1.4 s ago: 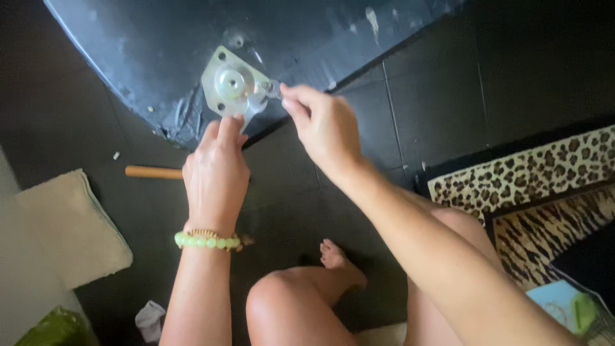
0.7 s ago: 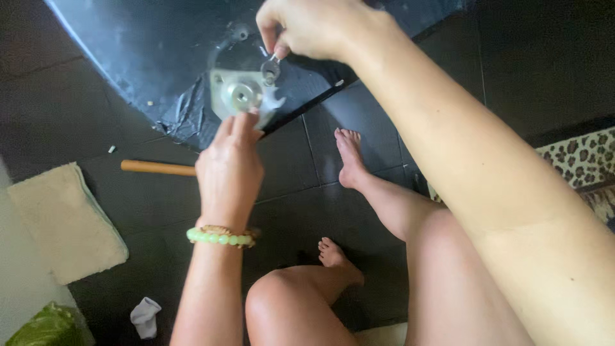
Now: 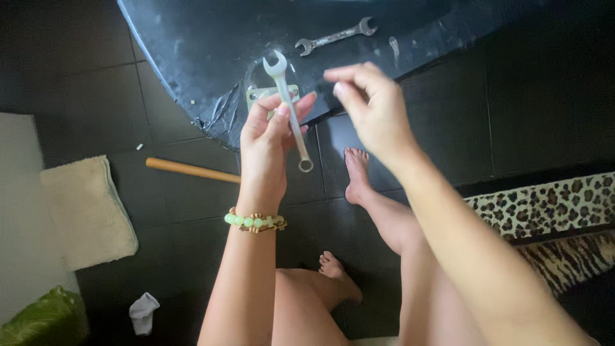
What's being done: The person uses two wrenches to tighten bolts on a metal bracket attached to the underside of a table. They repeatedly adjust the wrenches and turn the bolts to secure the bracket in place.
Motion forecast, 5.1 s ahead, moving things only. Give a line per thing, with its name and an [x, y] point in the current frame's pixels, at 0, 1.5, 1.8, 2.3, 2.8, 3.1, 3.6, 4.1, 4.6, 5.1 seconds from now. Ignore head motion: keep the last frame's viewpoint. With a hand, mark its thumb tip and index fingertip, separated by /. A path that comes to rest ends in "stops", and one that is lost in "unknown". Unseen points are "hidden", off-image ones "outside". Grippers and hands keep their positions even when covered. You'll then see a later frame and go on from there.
bright silver combination wrench: [289, 110] [316, 109] [324, 91] [332, 45] [330, 120] [335, 128] [334, 126] [332, 119] [326, 121] [319, 120]
dark double open-ended wrench: [335, 37] [335, 37] [335, 37] [335, 37] [335, 37] [335, 37] [381, 23] outside [263, 113] [266, 111]
metal table leg bracket: [269, 100] [274, 107] [275, 104] [279, 105] [284, 107] [281, 112] stops
left hand: [281, 108]/[289, 102] [289, 130]/[259, 109] [289, 128]/[260, 107] [290, 129]/[261, 103] [290, 123]/[261, 92] [335, 44]/[330, 24] [347, 23]/[346, 10] [316, 6]/outside [253, 112]/[246, 107] [257, 112]/[253, 110]
right hand: [339, 88]/[329, 77] [330, 121]/[317, 100] [343, 94]/[323, 83] [353, 53]/[335, 45] [335, 133]/[329, 107] [339, 135]/[333, 114] [335, 129]/[333, 118] [336, 131]/[332, 107] [331, 131]/[326, 108] [323, 135]/[321, 104]

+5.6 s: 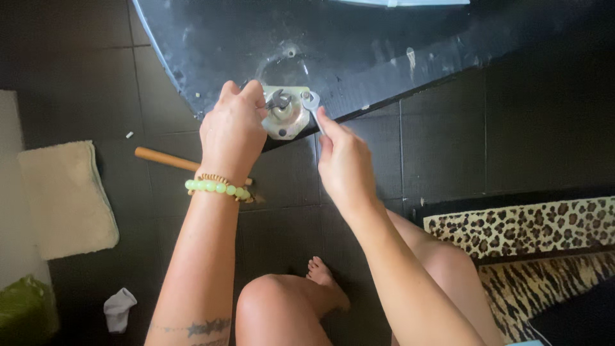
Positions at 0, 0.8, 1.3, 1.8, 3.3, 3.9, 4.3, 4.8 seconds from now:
bright silver combination wrench: [317, 119] [322, 116] [333, 118] [317, 111] [342, 118] [312, 111] [312, 110] [306, 87]
right hand: [324, 137]/[320, 108] [330, 135]/[321, 106] [340, 134]/[331, 111] [335, 127]/[319, 109] [344, 127]/[342, 98] [321, 124]/[312, 99] [324, 121]/[313, 100] [330, 71]/[305, 77]

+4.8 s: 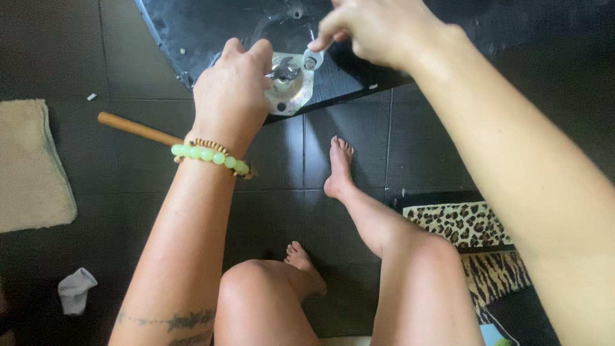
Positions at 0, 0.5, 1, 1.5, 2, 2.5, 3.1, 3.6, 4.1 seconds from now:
bright silver combination wrench: [315, 51] [335, 0] [326, 82] [306, 77] [229, 68] [229, 75] [234, 77] [237, 80] [238, 80]
dark double open-ended wrench: [274, 74] [275, 70] [291, 86] [312, 119] [325, 80] [310, 78] [324, 75] [319, 80] [318, 66]
small hex bolt: [310, 62] [312, 43] [312, 43] [312, 43] [312, 43] [312, 43] [312, 43] [312, 43] [314, 55]
left hand: [264, 80]/[263, 69] [255, 74]/[261, 62] [278, 51]/[271, 50] [282, 74]/[294, 83] [241, 75]/[243, 83] [228, 85]/[221, 79] [224, 96]/[225, 82] stops
right hand: [344, 35]/[316, 39] [353, 16]/[340, 5] [318, 99]/[313, 82] [316, 91]/[309, 109] [325, 97]/[319, 105] [318, 97]/[316, 69] [329, 92]/[324, 70] [323, 97]/[321, 75] [332, 82]/[321, 62]

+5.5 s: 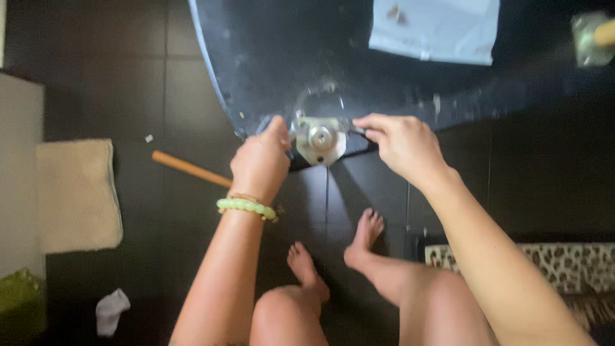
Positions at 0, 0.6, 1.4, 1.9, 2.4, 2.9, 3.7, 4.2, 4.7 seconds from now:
bright silver combination wrench: [287, 139] [278, 140] [295, 145] [305, 149] [294, 178] [301, 162] [312, 147] [313, 147] [316, 148]
dark double open-ended wrench: [357, 130] [366, 130] [341, 161] [332, 138] [352, 160] [345, 160] [345, 151] [338, 137] [360, 142]
metal table leg bracket: [321, 139] [321, 139] [321, 139] [323, 143] [324, 128] [310, 105] stops
small hex bolt: [341, 125] [331, 134] [332, 152] [322, 143] [321, 143] [321, 143] [335, 142] [332, 141] [333, 135]
left hand: [279, 149]/[282, 138] [276, 147]/[270, 146] [289, 147]/[302, 144] [291, 154]/[297, 147] [285, 186]/[283, 183] [292, 165]/[295, 157] [300, 170]/[312, 156] [299, 172]/[312, 153] [299, 165]/[312, 151]
right hand: [367, 133]/[358, 125] [372, 139]/[373, 136] [350, 172]/[341, 149] [348, 129]/[334, 132] [362, 172]/[354, 159] [350, 166]/[345, 149] [355, 160]/[345, 139] [369, 129]/[341, 133] [373, 151]/[360, 137]

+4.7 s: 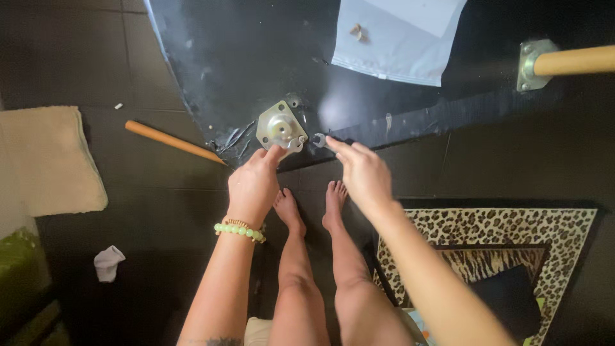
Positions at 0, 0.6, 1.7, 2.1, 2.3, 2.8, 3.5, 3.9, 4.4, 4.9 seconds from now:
bright silver combination wrench: [287, 151] [287, 152] [280, 149] [272, 149] [271, 152] [274, 152] stops
dark double open-ended wrench: [329, 146] [319, 147] [295, 122] [338, 127] [327, 152] [319, 155] [321, 162] [318, 158] [327, 152] [328, 151]
small hex bolt: [302, 139] [302, 139] [290, 130] [307, 134] [307, 134] [312, 135] [315, 135] stops
left hand: [271, 168]/[283, 154] [271, 167]/[284, 152] [274, 162]/[276, 150] [262, 165]/[268, 152] stops
right hand: [340, 155]/[329, 140] [331, 160]/[323, 141] [308, 112]/[298, 117] [345, 134]/[332, 121] [336, 165]/[327, 141] [322, 168]/[319, 142] [321, 177]/[324, 152] [317, 173]/[321, 148] [333, 166]/[330, 143] [331, 163]/[327, 138]

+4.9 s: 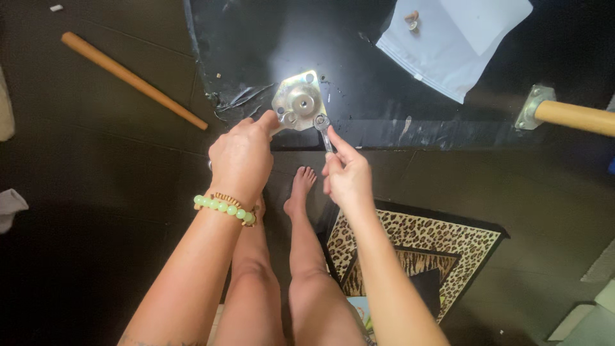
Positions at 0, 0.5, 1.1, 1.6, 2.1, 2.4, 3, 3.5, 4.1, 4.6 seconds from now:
dark double open-ended wrench: [328, 142] [346, 123] [341, 114] [344, 109] [336, 107] [340, 118] [320, 107] [356, 101] [320, 142] [331, 139]
right hand: [328, 155]/[329, 129] [364, 128]/[336, 115] [367, 109]/[342, 108] [356, 103]/[349, 105] [364, 100]/[346, 105] [367, 119]/[342, 119] [324, 95]/[325, 97] [367, 117]/[357, 96] [314, 156]/[333, 130] [331, 152]/[338, 118]

